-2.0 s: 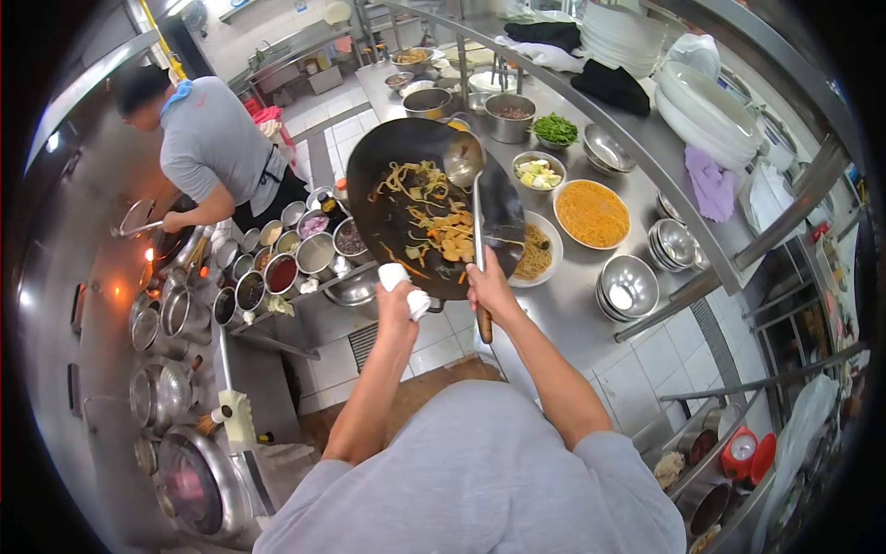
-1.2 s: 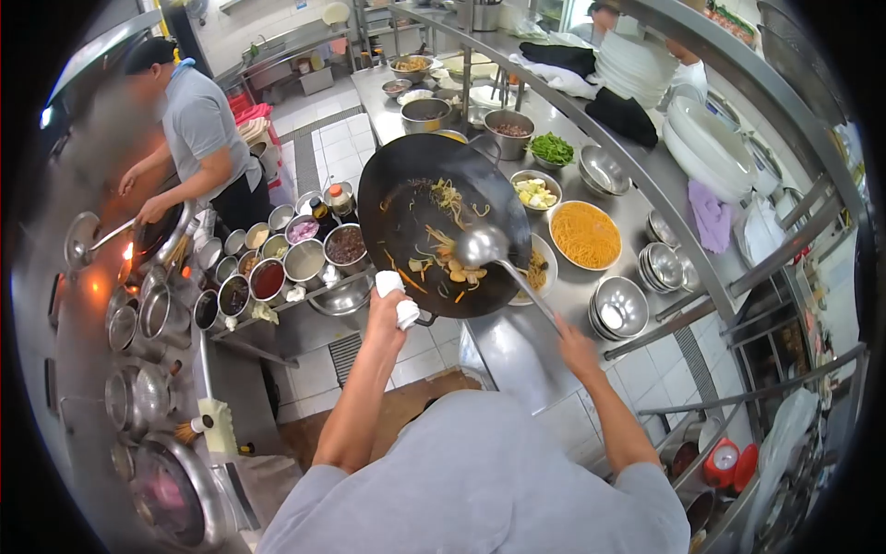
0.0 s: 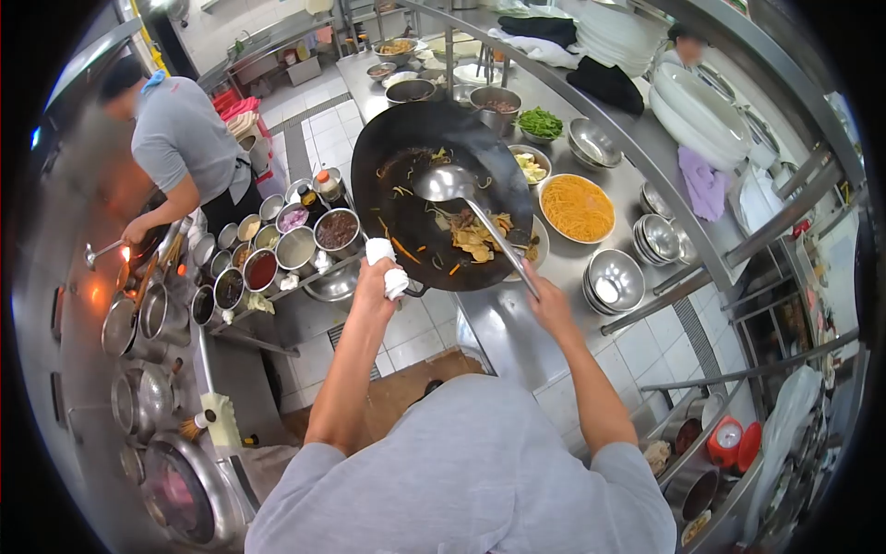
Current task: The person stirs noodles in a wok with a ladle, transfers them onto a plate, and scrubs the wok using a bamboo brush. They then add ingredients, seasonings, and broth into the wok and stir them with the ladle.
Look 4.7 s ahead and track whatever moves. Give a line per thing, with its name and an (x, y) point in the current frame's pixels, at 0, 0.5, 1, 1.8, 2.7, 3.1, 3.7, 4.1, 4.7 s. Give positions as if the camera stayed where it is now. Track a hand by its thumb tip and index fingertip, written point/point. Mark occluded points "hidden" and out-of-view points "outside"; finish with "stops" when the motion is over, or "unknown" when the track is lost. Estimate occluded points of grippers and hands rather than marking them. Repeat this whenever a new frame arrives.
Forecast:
black wok: (440, 198) (439, 191) (412, 178) (431, 183) (425, 183) (421, 175) (400, 212) (299, 364) (194, 504)
long steel ladle: (478, 212) (506, 223) (526, 243) (442, 206) (524, 229) (521, 246) (503, 256) (433, 284) (253, 430)
white folded cloth: (388, 266) (390, 258) (377, 247) (386, 258) (371, 250) (383, 244) (351, 297) (301, 470) (220, 548)
left hand: (392, 259)/(382, 248) (396, 252)/(385, 240) (385, 242)/(371, 229) (391, 253)/(378, 241) (380, 247)/(372, 238) (390, 237)/(377, 227) (352, 288)/(352, 287) (298, 462)/(293, 463) (212, 544)/(213, 545)
right hand: (537, 294)/(531, 262) (553, 305)/(548, 276) (571, 330)/(567, 300) (503, 297)/(499, 264) (581, 299)/(572, 274) (577, 329)/(565, 298) (517, 345)/(523, 313) (477, 346)/(462, 328) (301, 459)/(296, 446)

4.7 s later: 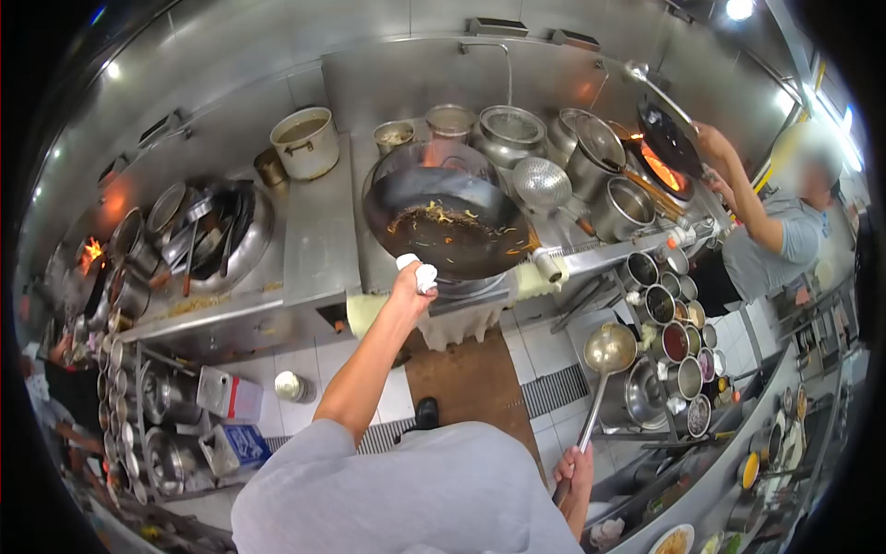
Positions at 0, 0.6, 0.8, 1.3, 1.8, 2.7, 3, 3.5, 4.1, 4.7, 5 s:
black wok: (448, 224) (436, 183) stops
long steel ladle: (601, 388) (565, 180) (548, 146) (514, 135) (515, 140) (516, 153) (540, 133) (525, 127) (486, 160) (462, 179) (532, 170)
white folded cloth: (418, 271) (425, 247) (399, 308) (408, 433) (427, 480) (398, 468) (387, 436) (363, 298) (366, 307) stops
left hand: (423, 260)/(422, 261) (413, 226)/(426, 235) (386, 284)/(402, 285) (405, 420)/(403, 422) (429, 471)/(425, 467) (404, 455)/(404, 455) (381, 426)/(386, 422) (371, 309)/(351, 293) (400, 269)/(387, 241) (454, 235)/(451, 211) (464, 238)/(464, 210)
right hand: (576, 443)/(582, 432) (569, 245)/(567, 240) (550, 185)/(555, 188) (528, 152)/(524, 152) (549, 185)/(538, 183) (541, 195)/(539, 191) (536, 158)/(540, 153) (542, 136)/(544, 140) (521, 232)/(523, 207) (508, 251)/(506, 225) (543, 241)/(551, 216)

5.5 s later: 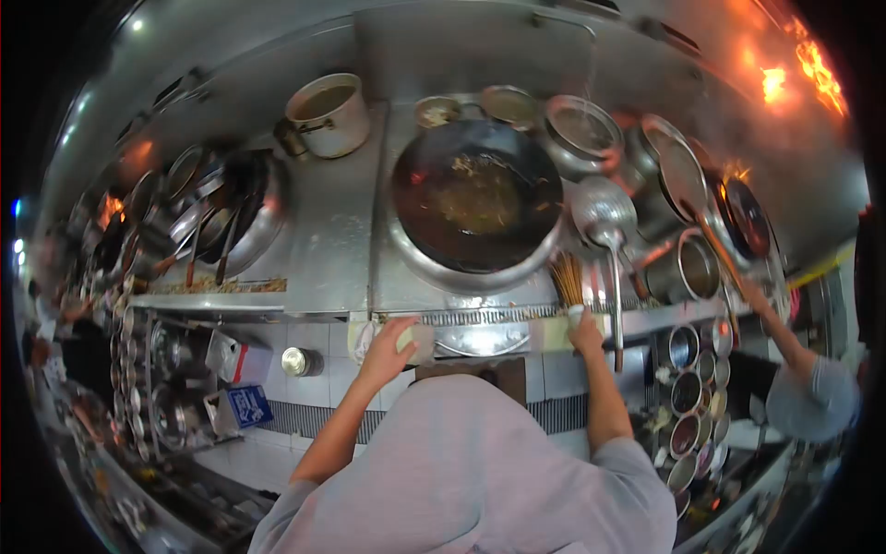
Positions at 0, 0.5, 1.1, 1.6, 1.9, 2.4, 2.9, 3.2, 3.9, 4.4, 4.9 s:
black wok: (476, 195) (476, 195) (476, 195) (476, 195) (476, 195) (478, 194) (472, 204) (463, 230) (452, 240) (477, 193) (477, 194)
long steel ladle: (613, 270) (613, 270) (613, 270) (613, 270) (613, 270) (613, 270) (613, 270) (613, 270) (613, 270) (619, 264) (604, 159)
bamboo wok brush: (570, 291) (497, 222) (458, 183) (466, 219) (546, 152) (447, 213) (541, 210) (486, 303) (572, 270) (564, 289) (564, 289)
left hand: (415, 342)/(413, 317) (418, 331)/(417, 303) (470, 295)/(470, 263) (469, 293)/(467, 266) (469, 298)/(468, 264) (475, 278)/(473, 263) (479, 292)/(469, 296) (450, 314)/(439, 314) (447, 285)/(427, 297) (505, 274)/(496, 270) (360, 386)/(345, 372)
right hand: (570, 318)/(583, 304) (519, 234)/(514, 199) (479, 219)/(482, 185) (487, 239)/(487, 209) (570, 186)/(559, 156) (468, 232)/(472, 206) (575, 255)/(568, 217) (518, 322)/(513, 292) (576, 284)/(576, 280) (607, 316)/(615, 310) (605, 186)/(600, 188)

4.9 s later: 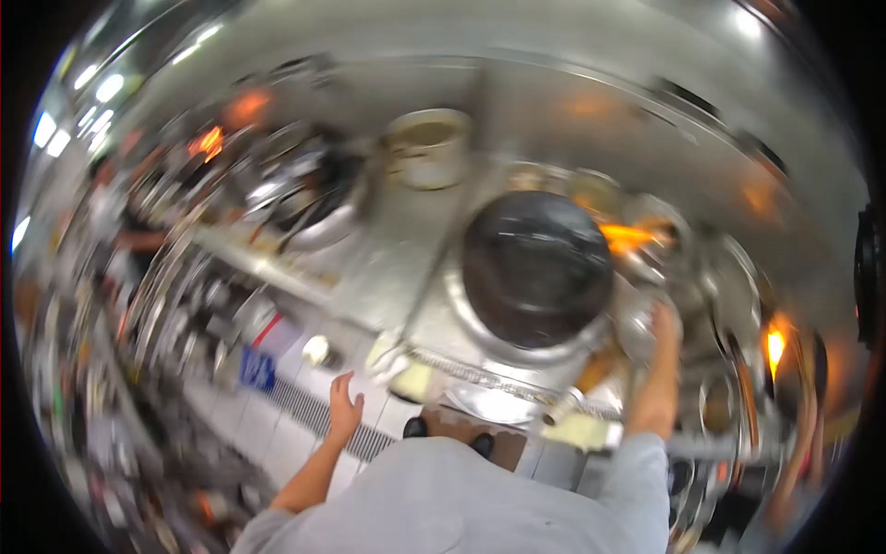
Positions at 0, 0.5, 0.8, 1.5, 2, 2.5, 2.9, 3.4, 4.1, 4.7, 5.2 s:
long steel ladle: (663, 270) (645, 268) (607, 286) (480, 291) (468, 296) (455, 264) (445, 282) (465, 264) (626, 357) (610, 351) (610, 351)
bamboo wok brush: (581, 388) (581, 388) (581, 388) (583, 381) (539, 291) (534, 233) (544, 285) (573, 322) (612, 447) (538, 247) (522, 245)
left hand: (361, 397)/(353, 379) (338, 468)/(337, 460) (340, 349)/(337, 329) (443, 319)/(463, 328) (450, 312)/(459, 302) (405, 306)/(425, 281) (363, 298)/(382, 285) (397, 313)/(407, 294) (578, 394)/(594, 381) (488, 360)/(507, 339) (495, 361)/(514, 334)
right hand: (658, 297)/(654, 298) (661, 300)/(655, 292) (640, 334)/(625, 329) (556, 394)/(586, 393) (562, 312)/(581, 290) (548, 276)/(560, 248) (569, 291)/(571, 277) (580, 352)/(596, 333) (585, 463)/(595, 458) (546, 275)/(558, 261) (524, 269)/(541, 262)

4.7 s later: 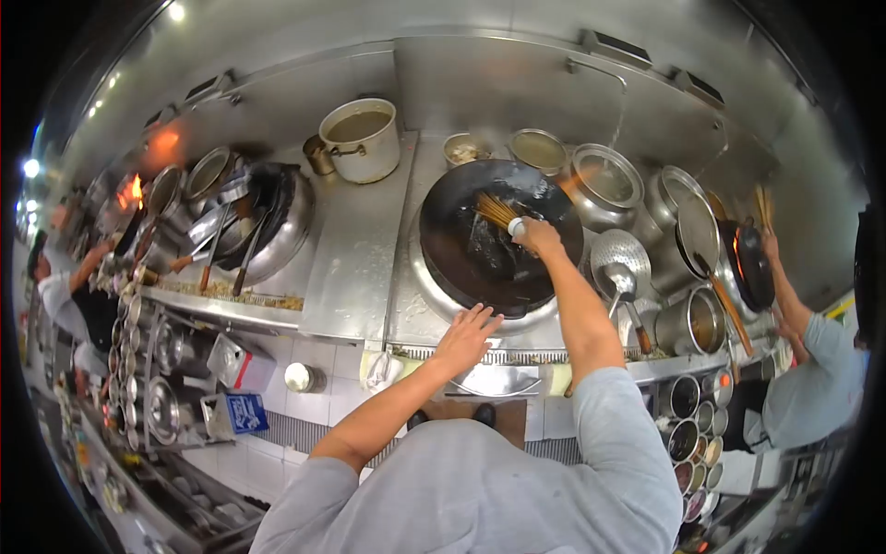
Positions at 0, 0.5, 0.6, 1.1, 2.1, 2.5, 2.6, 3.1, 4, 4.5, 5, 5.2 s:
bamboo wok brush: (504, 217) (488, 219) (470, 250) (553, 279) (503, 252) (477, 236) (482, 237) (466, 230) (518, 207) (470, 237) (478, 234) (508, 226)
left hand: (488, 341)/(502, 315) (495, 340)/(507, 309) (489, 343)/(502, 313) (412, 360)/(416, 338) (484, 312)/(477, 309) (489, 315)/(482, 314) (493, 317)/(485, 315) (493, 313)/(485, 313) (504, 314)/(495, 316) stops
right hand: (518, 243)/(525, 226) (496, 243)/(510, 231) (491, 274)/(500, 257) (586, 276)/(574, 250) (532, 262)/(531, 241) (497, 254)/(505, 234) (502, 246)/(509, 229) (487, 237)/(494, 228) (528, 228)/(539, 216) (494, 243)/(501, 234) (497, 250)/(504, 240) (515, 243)/(522, 235)

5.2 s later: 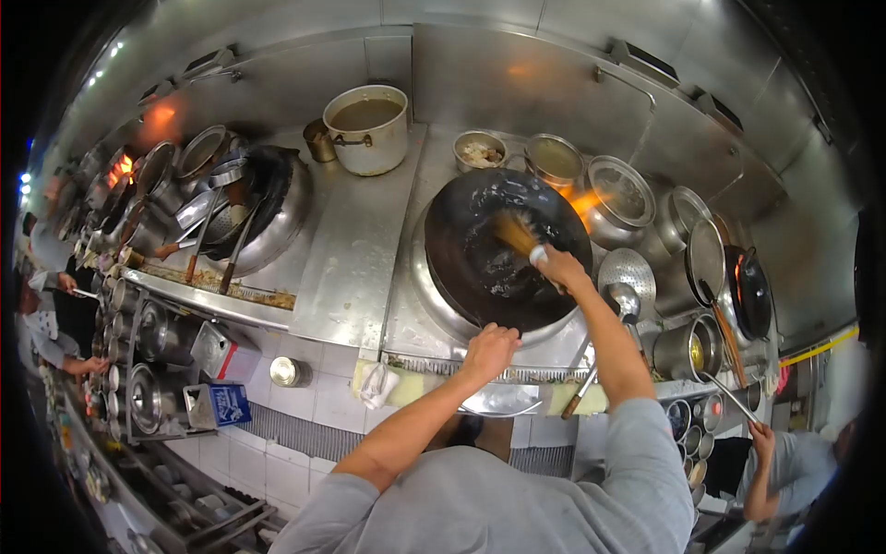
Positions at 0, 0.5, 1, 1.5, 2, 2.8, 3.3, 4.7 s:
black wok: (508, 249) (509, 246) (513, 253) (518, 263) (514, 272) (563, 318) (523, 338) (559, 300)
bamboo wok brush: (523, 241) (530, 228) (514, 229) (544, 320) (609, 295) (538, 381) (632, 300) (510, 287)
left hand: (519, 340)/(512, 340) (519, 339)/(511, 338) (505, 341)/(504, 338) (489, 355)/(499, 333) (509, 342)/(498, 343) (558, 371)/(533, 356) (483, 358)/(459, 365) (504, 304)/(491, 329)
right hand: (530, 261)/(537, 252) (537, 255)/(550, 240) (531, 249)/(545, 229) (574, 327)/(569, 311) (620, 337)/(633, 309) (557, 398)/(551, 372) (618, 330)/(639, 315) (517, 329)/(533, 296)

